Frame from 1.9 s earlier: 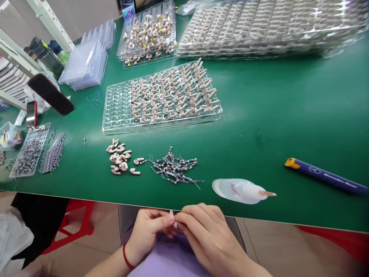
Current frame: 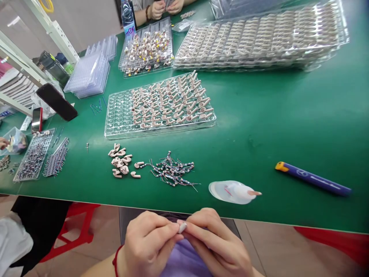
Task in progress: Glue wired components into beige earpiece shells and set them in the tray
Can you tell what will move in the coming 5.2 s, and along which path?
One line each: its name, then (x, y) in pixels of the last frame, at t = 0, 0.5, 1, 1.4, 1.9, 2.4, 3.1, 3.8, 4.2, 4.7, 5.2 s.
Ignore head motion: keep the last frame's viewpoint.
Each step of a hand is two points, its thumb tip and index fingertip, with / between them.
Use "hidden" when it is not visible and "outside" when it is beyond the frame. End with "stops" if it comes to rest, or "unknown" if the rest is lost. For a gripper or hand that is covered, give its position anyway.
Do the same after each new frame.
beige earpiece shell with component fitted: (182, 227) (182, 223) (132, 129) hidden hidden hidden hidden hidden hidden hidden hidden
beige earpiece shell: (139, 165) (139, 165) (139, 165) (139, 165) (139, 166) (165, 206) (173, 211) (164, 210) (165, 212) stops
small wired component: hidden hidden hidden hidden (167, 186) (172, 208) (176, 213) (180, 213) (182, 208) (182, 211) (182, 212)
left hand: (177, 235)/(184, 230) (177, 228)/(181, 226) (132, 130)/(134, 132) (136, 143)/(136, 145) (138, 165)/(140, 167) (169, 211)/(168, 202) (176, 221)/(171, 215) (161, 210)/(159, 198) (163, 212)/(163, 208) (165, 214)/(162, 209) (169, 218)/(163, 210)
right hand: (191, 230)/(179, 226) (190, 226)/(178, 220) (189, 219)/(178, 210) (182, 196)/(172, 190) (176, 190)/(170, 191) (186, 211)/(174, 208) (184, 218)/(179, 222) (194, 214)/(189, 217) (201, 215)/(191, 216) (202, 219)/(189, 219) (203, 220)/(189, 220)

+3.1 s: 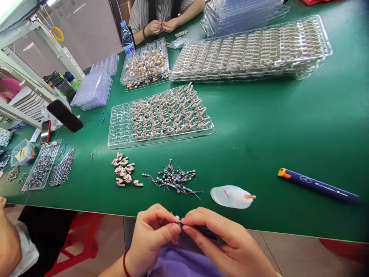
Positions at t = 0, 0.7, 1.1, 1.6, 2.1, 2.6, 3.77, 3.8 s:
beige earpiece shell: (176, 220) (168, 219) (169, 221) (168, 221) (170, 222) (173, 225) (182, 231) (183, 231)
small wired component: (179, 222) (183, 221) (185, 217) (185, 220) (185, 221) (183, 224) (186, 228) (187, 229)
left hand: (180, 231)/(175, 224) (165, 219)/(163, 207) (166, 221)/(167, 217) (168, 223)/(166, 218) (172, 227)/(167, 219) (176, 231)/(170, 222) (181, 228)/(183, 233) (181, 229)/(183, 233)
right hand: (188, 227)/(183, 231) (197, 223)/(192, 226) (204, 224)/(194, 224) (205, 228)/(192, 227) (206, 229)/(192, 229) (201, 230)/(188, 231) (198, 224)/(189, 233) (198, 224)/(189, 233)

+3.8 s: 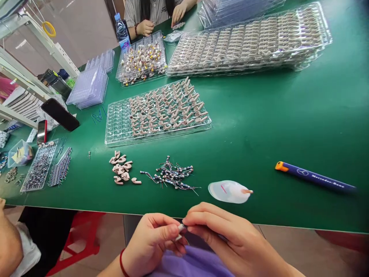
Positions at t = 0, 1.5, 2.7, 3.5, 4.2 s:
translucent glue bottle: (229, 192) (229, 192) (229, 192) (209, 226) (208, 227)
beige earpiece shell: (180, 229) (185, 234) (170, 214) (165, 201) (165, 201)
left hand: (179, 226)/(181, 230) (188, 237)/(184, 238) (168, 216)/(172, 214) (162, 204)/(166, 202) (162, 204)/(166, 202)
right hand: (195, 221)/(187, 230) (193, 231)/(190, 239) unknown

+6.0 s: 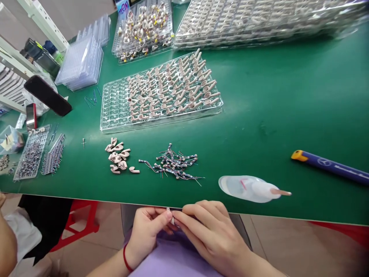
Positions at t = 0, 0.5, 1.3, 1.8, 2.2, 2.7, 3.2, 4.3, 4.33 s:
beige earpiece shell: (171, 216) (172, 215) (173, 217) (140, 173) (116, 125) (116, 123) (119, 121) stops
beige earpiece shell: (134, 170) (134, 170) (134, 170) (134, 170) (134, 170) (134, 170) (133, 171) (159, 191) (159, 191)
small wired component: (193, 178) (193, 178) (193, 178) (193, 178) (193, 178) (193, 178) hidden (182, 182) (182, 182)
left hand: (173, 213)/(176, 221) (173, 211)/(175, 220) (174, 216)/(178, 218) (138, 175)/(142, 173) (116, 123)/(119, 126) (113, 127)/(117, 131) (132, 170)/(132, 166) (158, 199)/(158, 194) (159, 199)/(159, 194)
right hand: (183, 217)/(174, 217) (183, 217)/(176, 220) (184, 218)/(175, 218) (197, 215)/(183, 213) (197, 213)/(182, 212) (196, 212)/(182, 209) (185, 188)/(178, 176) (189, 185)/(175, 177) (190, 186)/(174, 175)

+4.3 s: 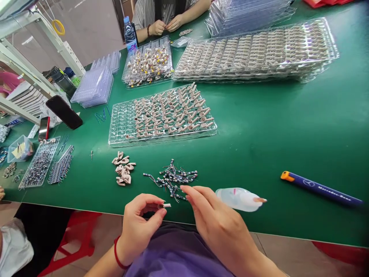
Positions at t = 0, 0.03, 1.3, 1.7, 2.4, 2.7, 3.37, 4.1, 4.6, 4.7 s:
beige earpiece shell: (164, 205) (164, 206) (182, 221) (181, 221) (179, 225) (170, 218) (163, 215) (168, 219) stops
small wired component: (187, 195) (187, 196) (189, 226) (188, 226) (186, 232) (183, 227) (187, 219) (187, 223) stops
left hand: (164, 211)/(165, 206) (165, 212)/(165, 206) (190, 234)/(188, 224) (188, 232)/(185, 223) (184, 236)/(182, 230) (172, 225)/(171, 223) (164, 217)/(160, 220) (173, 221)/(170, 217) (174, 223)/(168, 220) (174, 224)/(168, 220)
right hand: (194, 199)/(180, 190) (195, 199)/(180, 189) (192, 227)/(193, 234) (192, 228)/(190, 232) (190, 234)/(186, 238) (194, 230)/(192, 235) (208, 226)/(198, 231) (212, 240)/(193, 238) (210, 240)/(191, 240) (211, 239)/(191, 240)

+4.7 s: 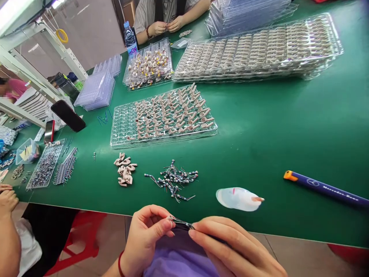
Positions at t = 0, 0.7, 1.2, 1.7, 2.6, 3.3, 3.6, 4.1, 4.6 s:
beige earpiece shell: (170, 220) (177, 227) (179, 229) (182, 230) (185, 233) (187, 237) stops
small wired component: (184, 224) (184, 226) (187, 228) (189, 228) (192, 230) (192, 237) hidden hidden hidden
left hand: (174, 223)/(169, 220) (181, 231)/(177, 228) (184, 234)/(182, 233) (184, 232)/(184, 232) (187, 236)/(184, 236) (191, 242)/(189, 242) (191, 245)/(190, 242) stops
right hand: (210, 238)/(190, 239) (206, 230)/(189, 234) (202, 229)/(192, 238) (207, 230)/(195, 238) (196, 235)/(189, 228) (193, 237)/(183, 237) (194, 239)/(185, 240) stops

